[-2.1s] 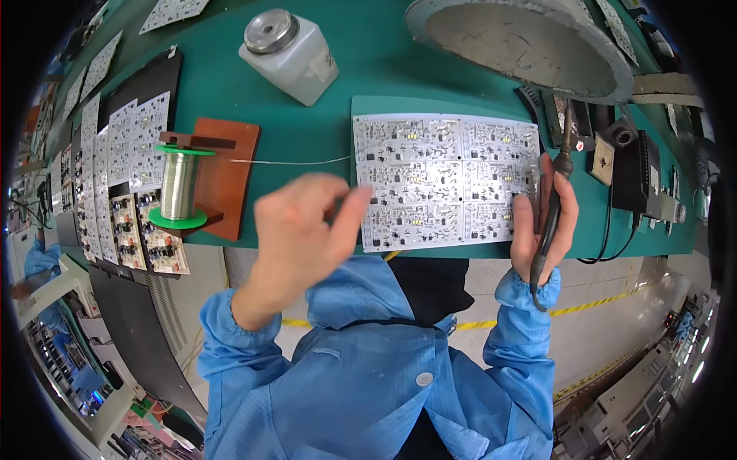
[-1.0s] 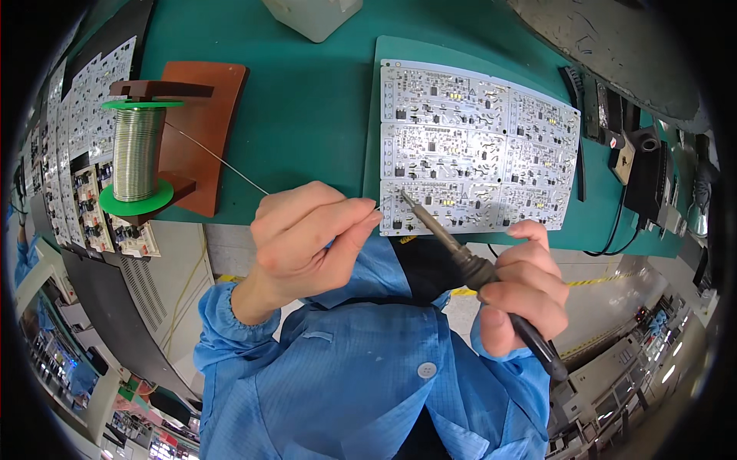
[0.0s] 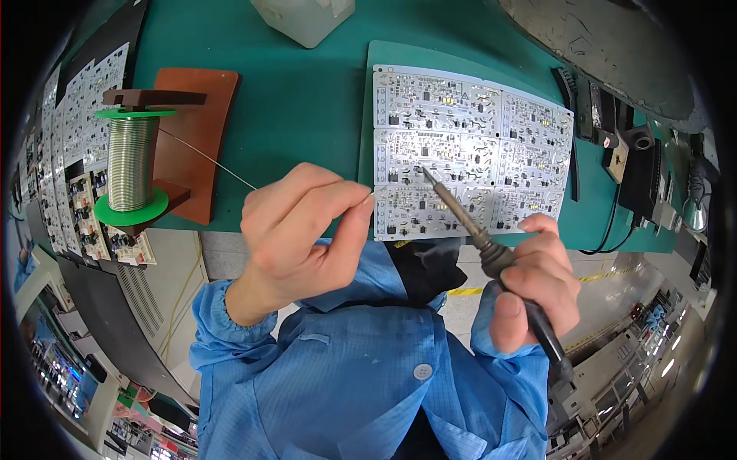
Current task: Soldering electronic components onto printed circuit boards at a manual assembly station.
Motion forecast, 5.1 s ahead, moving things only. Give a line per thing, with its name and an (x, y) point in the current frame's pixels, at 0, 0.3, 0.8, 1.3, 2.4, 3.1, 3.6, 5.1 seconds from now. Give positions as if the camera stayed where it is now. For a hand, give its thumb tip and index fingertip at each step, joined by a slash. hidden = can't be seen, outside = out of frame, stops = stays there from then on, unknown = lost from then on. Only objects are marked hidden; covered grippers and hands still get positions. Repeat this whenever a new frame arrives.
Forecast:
soldering iron with black handle: (497, 260) (575, 227) (604, 177) (579, 194) (524, 275) (548, 268) (607, 186) (618, 193)
large six-section circuit board panel: (474, 158) (474, 158) (474, 158) (457, 160) (465, 157) stops
strand of solder wire: (225, 169) (219, 160) (223, 161) (207, 162) (293, 163) (292, 167) (279, 153) (273, 136)
left hand: (354, 198)/(358, 191) (365, 172)/(361, 165) (348, 168)/(342, 167) (321, 162)/(318, 161) (439, 215)/(457, 209) (432, 221)/(450, 215) (427, 202)/(451, 195) (431, 160)/(439, 158)
right hand: (499, 296)/(505, 275) (579, 275)/(583, 240) (597, 190)/(608, 171) (539, 220)/(582, 198) (523, 308)/(520, 289) (546, 301)/(542, 284) (603, 197)/(612, 171) (607, 201)/(624, 179)

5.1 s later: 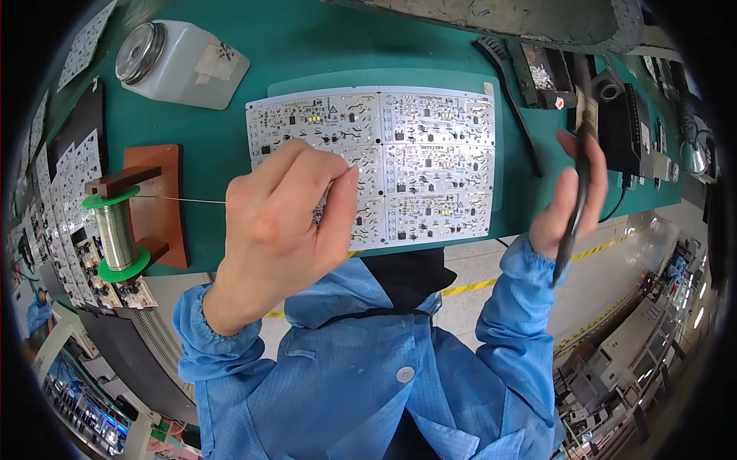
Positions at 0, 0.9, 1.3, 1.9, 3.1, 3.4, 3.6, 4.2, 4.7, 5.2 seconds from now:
soldering iron with black handle: (584, 155) (478, 155) (520, 159) (558, 139) (571, 180) (589, 213) (573, 212) (570, 215) (577, 208) (591, 221)
large six-section circuit board panel: (377, 167) (377, 167) (382, 166) (392, 165) (386, 231) (402, 249) (398, 260) (413, 265) (430, 245) (413, 326)
strand of solder wire: (196, 200) (201, 154) (204, 156) (221, 177) (217, 198) stops
left hand: (342, 180)/(341, 178) (367, 119)/(369, 120) (360, 122)/(370, 120) (381, 144)/(391, 139) (253, 256)/(186, 233) (234, 264)/(196, 262) (261, 270)/(185, 268) (306, 240)/(256, 189) (368, 228)/(310, 185) (300, 361)/(245, 367)
right hand: (571, 168)/(589, 137) (485, 194)/(482, 162) (524, 200)/(522, 169) (544, 146)/(554, 123) (516, 220)/(576, 179) (540, 266)/(574, 217) (500, 253)/(542, 228) (532, 254)/(547, 222) (542, 244)/(553, 213) (536, 278)/(557, 248)

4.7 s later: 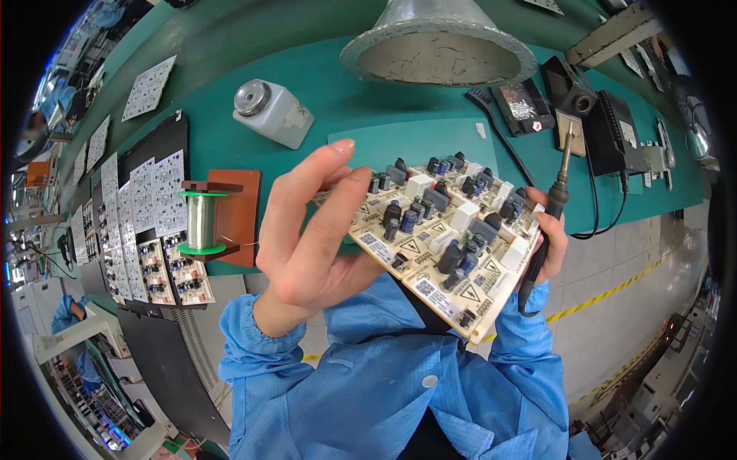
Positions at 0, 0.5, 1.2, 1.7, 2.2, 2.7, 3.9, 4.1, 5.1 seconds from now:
soldering iron with black handle: (557, 201) (558, 199) (527, 187) (528, 187) (527, 182) (528, 179) (483, 182) (478, 209) (495, 196)
large six-section circuit board panel: (440, 236) (426, 281) (212, 33) (213, 49) (213, 49) (213, 49) hidden hidden hidden
small three-section circuit board panel: (169, 192) (169, 192) (169, 192) (169, 192) (163, 195) (165, 191) (419, 189) (419, 177) (418, 195)
strand of solder wire: (287, 213) (287, 213) (287, 213) (287, 213) (287, 213) (287, 213) (287, 213) (287, 213) (254, 243)
left hand: (392, 208)/(360, 166) (345, 284)/(317, 247) (166, 35)/(152, 51) (156, 105)/(138, 102) (197, 209)/(162, 197) (194, 203)/(155, 194) (396, 246)/(391, 181) (368, 203)/(366, 171) (321, 180)/(320, 173)
right hand: (534, 236)/(540, 210) (523, 251)/(536, 226) (510, 221)/(513, 199) (516, 218)/(518, 194) (516, 211)/(518, 187) (516, 207)/(521, 183) (466, 215)/(473, 192) (457, 240)/(458, 224) (464, 233)/(481, 208)

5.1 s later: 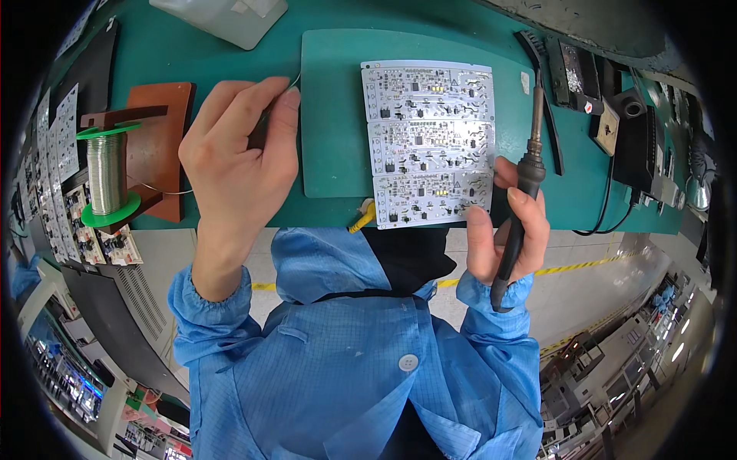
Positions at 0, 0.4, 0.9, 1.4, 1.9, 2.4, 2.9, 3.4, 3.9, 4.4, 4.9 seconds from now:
soldering iron with black handle: (530, 175) (534, 156) (531, 164) (532, 163) (541, 162) (559, 203) (513, 287) (502, 294) (590, 208) (584, 144) (586, 148)
small three-section circuit board panel: (431, 143) (431, 144) (430, 144) (430, 145) (425, 147) (427, 143) (427, 143) (427, 143) (427, 143) (446, 133) (463, 132)
strand of solder wire: (179, 192) (304, 126) (211, 175) (208, 175) (203, 172) (246, 178) (270, 182) (269, 183) (234, 156) (220, 188) (220, 188)
left hand: (285, 96)/(285, 85) (282, 138)/(283, 134) (343, 161)/(339, 156) (342, 145)/(336, 144) (334, 138)/(330, 138) (387, 226)/(409, 217) (412, 240)/(426, 240) (413, 238)/(429, 230) (374, 235)/(359, 233) (383, 202)/(391, 135) (443, 225)/(459, 136)
right hand: (473, 204)/(513, 187) (481, 193)/(520, 168) (477, 198)/(515, 176) (484, 196)/(518, 174) (511, 185)/(532, 170) (547, 303)/(565, 215) (519, 314)/(518, 297) (502, 322)/(509, 307) (583, 248)/(595, 214) (570, 156)/(584, 138) (574, 165)/(587, 144)

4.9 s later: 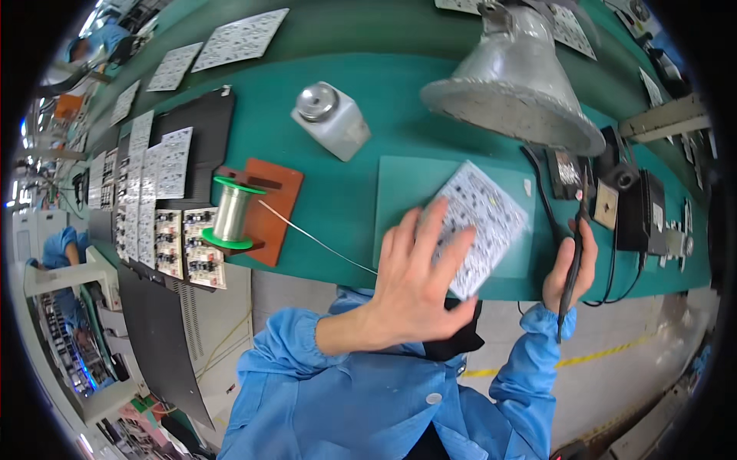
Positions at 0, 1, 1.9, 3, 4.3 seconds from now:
soldering iron with black handle: (580, 224) (584, 243) (587, 226) (551, 240) (525, 245)
small three-section circuit board panel: (474, 227) (300, 24) hidden hidden hidden
small three-section circuit board panel: (174, 163) hidden (188, 150) (480, 262) (457, 225)
left hand: (461, 292)/(468, 230) (268, 28)/(248, 14) (202, 180)/(173, 163) (428, 283)/(492, 246) (402, 255)/(400, 253)
right hand: (570, 241)/(582, 220) (577, 240)/(589, 220) (581, 232)/(592, 213) (519, 272)/(555, 243) (506, 273)/(524, 250)

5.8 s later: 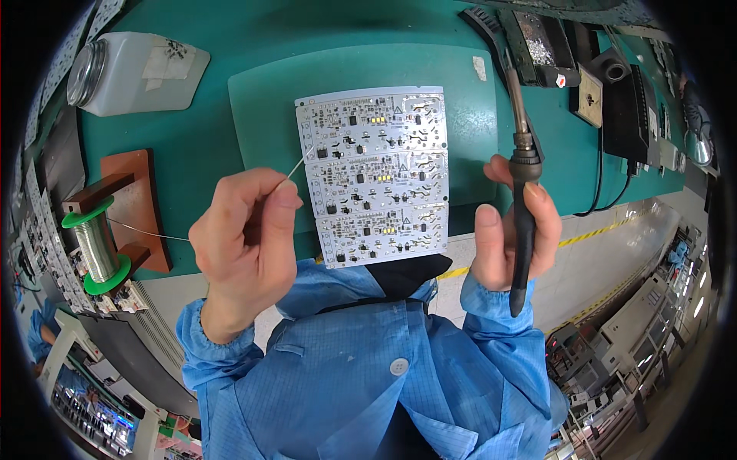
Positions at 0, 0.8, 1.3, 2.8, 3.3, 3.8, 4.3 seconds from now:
soldering iron with black handle: (525, 169) (493, 177) (491, 174) (495, 165) (495, 167) (494, 169) (490, 212)
strand of solder wire: (167, 237) (157, 226) (158, 229) (177, 253) (167, 250) (163, 231) (168, 225)
left hand: (284, 188)/(279, 186) (287, 161)/(284, 162) (292, 165)/(287, 166) (301, 201)/(296, 204) (282, 178)/(286, 171) (275, 128)/(294, 89) (290, 128)/(294, 90)
right hand: (479, 211)/(525, 178) (440, 219)/(489, 188) (441, 219)/(487, 185) (453, 208)/(494, 174) unknown

